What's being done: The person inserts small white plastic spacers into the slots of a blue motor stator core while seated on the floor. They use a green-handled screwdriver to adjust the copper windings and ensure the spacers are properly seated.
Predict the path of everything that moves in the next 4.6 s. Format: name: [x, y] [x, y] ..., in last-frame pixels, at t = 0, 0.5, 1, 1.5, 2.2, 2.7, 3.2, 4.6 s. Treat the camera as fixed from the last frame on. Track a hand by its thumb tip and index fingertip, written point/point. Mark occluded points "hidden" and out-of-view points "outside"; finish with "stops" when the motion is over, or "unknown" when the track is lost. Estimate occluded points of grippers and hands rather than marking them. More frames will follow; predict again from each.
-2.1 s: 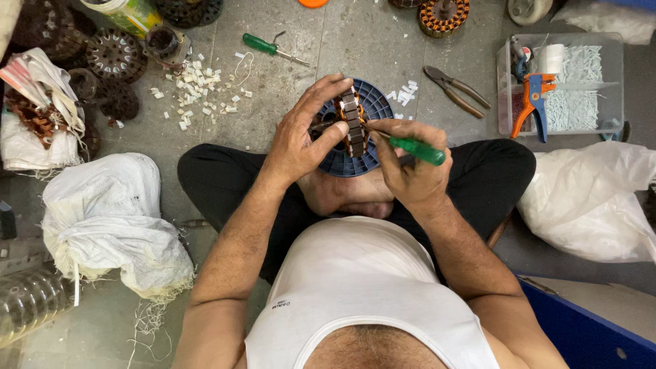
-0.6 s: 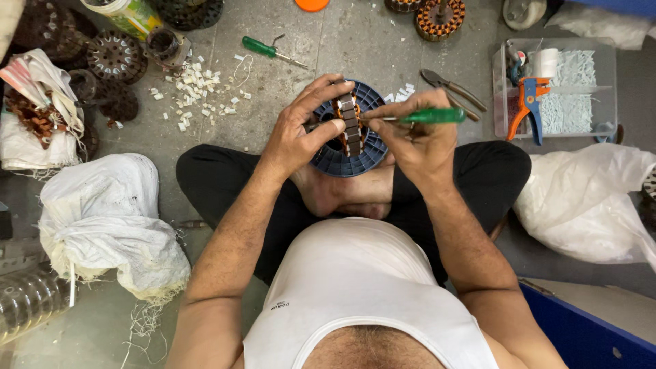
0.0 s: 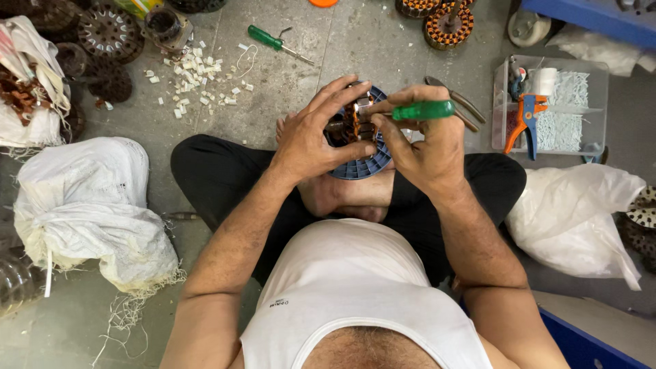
copper-wound stator with white spacers: [361, 117] [350, 125] [363, 114] [361, 121] [360, 122] [362, 122] [368, 118] [366, 124]
green-handled screwdriver: [412, 112] [359, 100] [422, 93] [422, 99] [438, 82] [433, 90] [444, 105] [448, 124]
left hand: [375, 158]/[367, 89] [375, 156]/[365, 94] [374, 157]/[358, 100] [371, 159]/[351, 126] [372, 157]/[357, 129] [373, 154]/[351, 135] [374, 161]/[356, 110] [382, 211]/[388, 203]
right hand: [378, 117]/[399, 96] [356, 112]/[368, 92] [384, 95]/[400, 72] [386, 113]/[405, 87] [394, 104]/[416, 78] [387, 111]/[411, 89] [440, 130]/[454, 93] [398, 210]/[405, 205]

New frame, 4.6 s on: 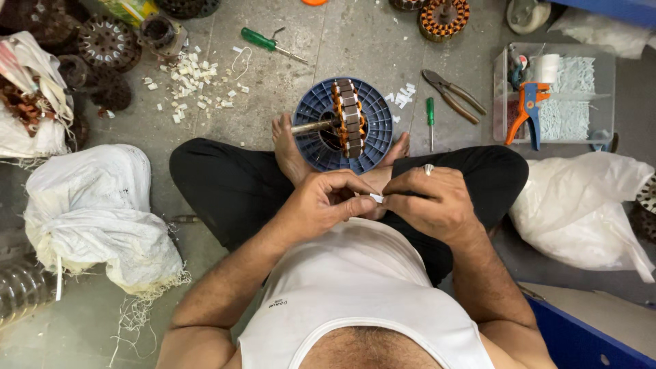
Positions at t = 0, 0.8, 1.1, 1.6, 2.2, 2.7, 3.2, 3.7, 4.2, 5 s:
small white plastic spacer: [376, 198] [365, 205] [364, 211] [373, 173] [375, 133] [373, 131] stops
left hand: [369, 205]/[376, 197] [363, 209]/[360, 203] [359, 213]/[358, 209] [365, 182]/[363, 172] [354, 142]/[358, 96] [355, 141]/[360, 99] [355, 142]/[360, 101] [355, 144]/[361, 101] [353, 140]/[361, 98] [350, 142]/[357, 98]
right hand: [386, 204]/[392, 199] [374, 212]/[371, 199] [370, 214]/[371, 204] [387, 179]/[381, 163] [380, 141]/[385, 129] [376, 138]/[382, 133] [380, 141]/[381, 135] [377, 138]/[379, 128] [369, 137]/[371, 125] [378, 132]/[378, 121]

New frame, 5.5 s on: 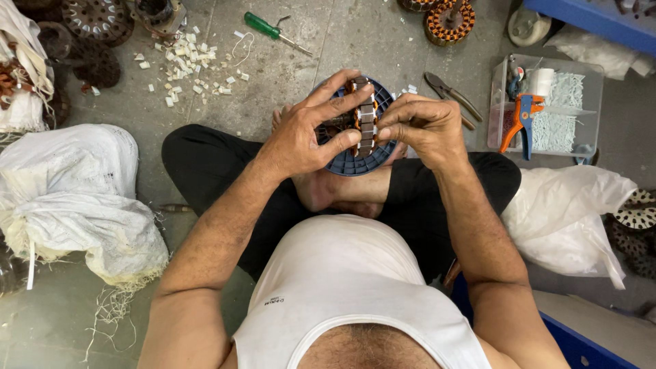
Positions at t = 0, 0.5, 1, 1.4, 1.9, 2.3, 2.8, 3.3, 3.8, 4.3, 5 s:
copper-wound stator with white spacers: [366, 117] [364, 116] [364, 117] [363, 114] [357, 118] [372, 122] [420, 111] [429, 41] [406, 37] stops
left hand: [358, 141]/[368, 95] [360, 141]/[368, 94] [352, 133]/[366, 92] [354, 130]/[364, 90] [326, 128]/[321, 87] [341, 131]/[342, 111] [428, 94]/[431, 75] [439, 26]/[448, 3] [415, 21]/[414, 12] outside outside
right hand: [379, 133]/[381, 122] [376, 135]/[379, 121] [375, 127]/[388, 117] [376, 126]/[382, 116] [413, 138]/[417, 134] [409, 143]/[413, 136] [435, 132]/[440, 128] [399, 138]/[400, 132] [394, 138]/[394, 134] stops

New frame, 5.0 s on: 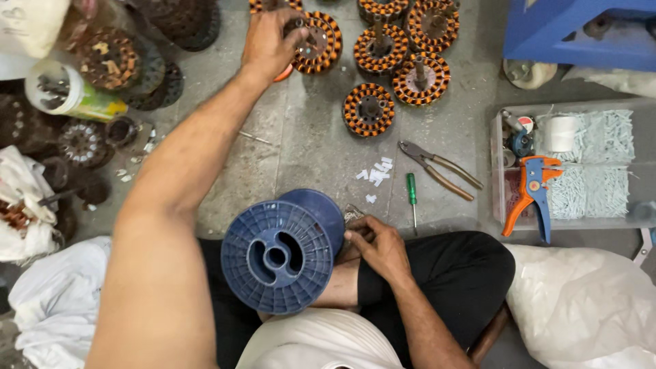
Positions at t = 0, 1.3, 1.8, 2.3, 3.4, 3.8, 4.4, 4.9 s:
copper-wound stator with shaft: [314, 42] [261, 242] [257, 257] [238, 295] [245, 285] [248, 281] [246, 282] [250, 276]
green-handled screwdriver: [412, 195] [412, 195] [412, 195] [419, 178] [315, 354] [295, 361] [306, 359] [316, 363]
left hand: [308, 31]/[304, 16] [198, 252]/[207, 235] [200, 266]/[206, 250] [251, 337]/[227, 257] [244, 302]/[239, 259] [246, 296]/[240, 258] [246, 295]/[239, 262] [249, 292]/[242, 257]
right hand: [349, 234]/[352, 225] [350, 226]/[356, 221] [354, 226]/[359, 217] [416, 200]/[433, 180] [283, 311]/[300, 322] [272, 309]/[285, 328] [279, 308]/[300, 330] [287, 307]/[308, 328]

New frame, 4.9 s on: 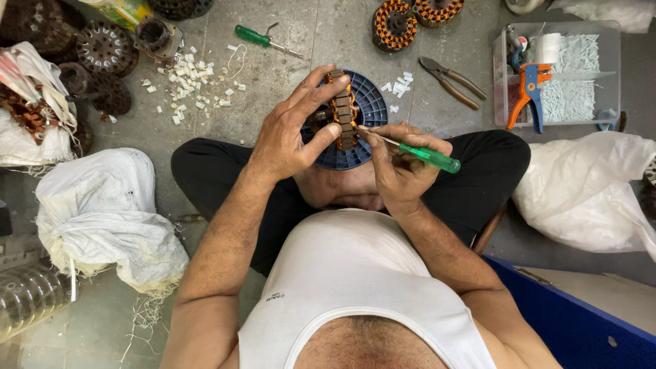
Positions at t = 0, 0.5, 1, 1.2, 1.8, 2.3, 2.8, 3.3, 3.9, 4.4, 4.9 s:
green-handled screwdriver: [422, 155] [404, 166] hidden hidden hidden [251, 127] [335, 134] [448, 79] [416, 106] stops
left hand: [337, 133]/[342, 85] [336, 132]/[342, 84] [342, 134]/[339, 81] [351, 147]/[332, 105] [349, 145]/[329, 120] [351, 144]/[331, 125] [350, 143]/[328, 126] [346, 147]/[328, 113] [330, 141]/[308, 112] [320, 147]/[305, 136] [367, 189]/[365, 187]
right hand: [377, 137]/[409, 135] [370, 137]/[401, 138] [371, 140]/[402, 136] [372, 133]/[406, 127] [363, 124]/[393, 118] [372, 116]/[404, 101] [368, 123]/[397, 114] [438, 117]/[452, 88] [398, 104]/[407, 94] [407, 94]/[409, 89] [382, 187]/[383, 183]

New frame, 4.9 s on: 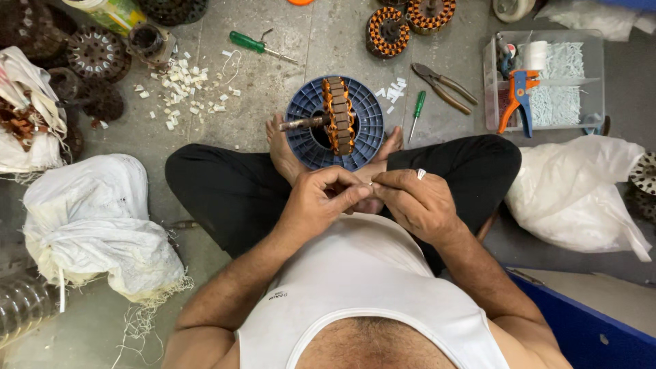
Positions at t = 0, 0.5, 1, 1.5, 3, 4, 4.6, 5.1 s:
small white plastic spacer: [371, 186] [361, 190] [367, 178] [362, 131] [359, 127] [359, 128] [362, 130] [365, 131]
left hand: [364, 192]/[362, 190] [354, 198]/[354, 189] [359, 186]/[354, 178] [345, 137]/[347, 95] [344, 136]/[348, 100] [344, 137]/[350, 101] [343, 137]/[349, 100] [335, 131]/[344, 102]
right hand: [379, 190]/[381, 186] [369, 195]/[368, 184] [369, 179]/[373, 170] [367, 137]/[372, 126] [368, 133]/[367, 121] [367, 133]/[363, 119] [365, 131]/[363, 117] [372, 137]/[371, 122]

